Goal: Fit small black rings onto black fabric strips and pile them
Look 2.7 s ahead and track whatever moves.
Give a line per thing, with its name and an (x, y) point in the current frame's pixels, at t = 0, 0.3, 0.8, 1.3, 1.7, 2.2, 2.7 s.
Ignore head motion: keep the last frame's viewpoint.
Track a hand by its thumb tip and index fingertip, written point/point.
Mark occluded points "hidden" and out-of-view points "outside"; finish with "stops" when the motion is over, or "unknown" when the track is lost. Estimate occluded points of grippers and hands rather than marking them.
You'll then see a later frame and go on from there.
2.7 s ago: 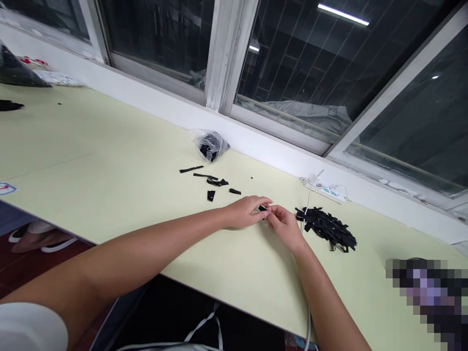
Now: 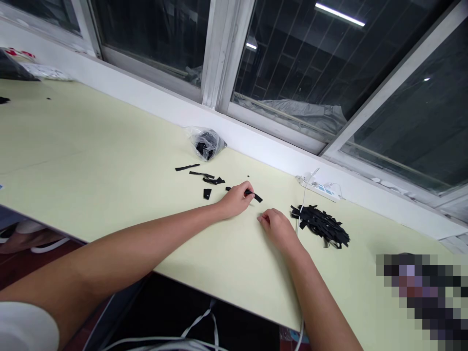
black fabric strip: (254, 195) (254, 195) (256, 195) (337, 179) (273, 211) (267, 205) (264, 206)
left hand: (253, 195)/(252, 196) (254, 195)/(253, 196) (257, 194)/(256, 194) (333, 199)/(333, 198) (278, 212)/(276, 210) (270, 207)/(268, 205) (266, 206)/(266, 205)

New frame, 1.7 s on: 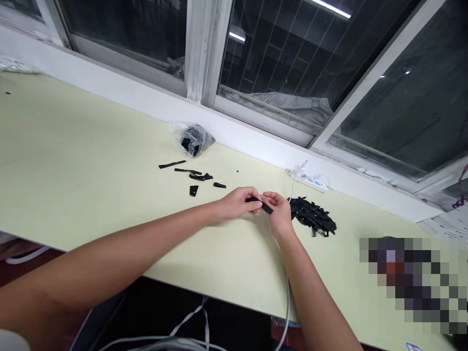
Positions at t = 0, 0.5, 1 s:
black fabric strip: (261, 205) (255, 199) (252, 200)
left hand: (266, 205)/(263, 204) (258, 201)/(256, 199) (254, 201)/(255, 200)

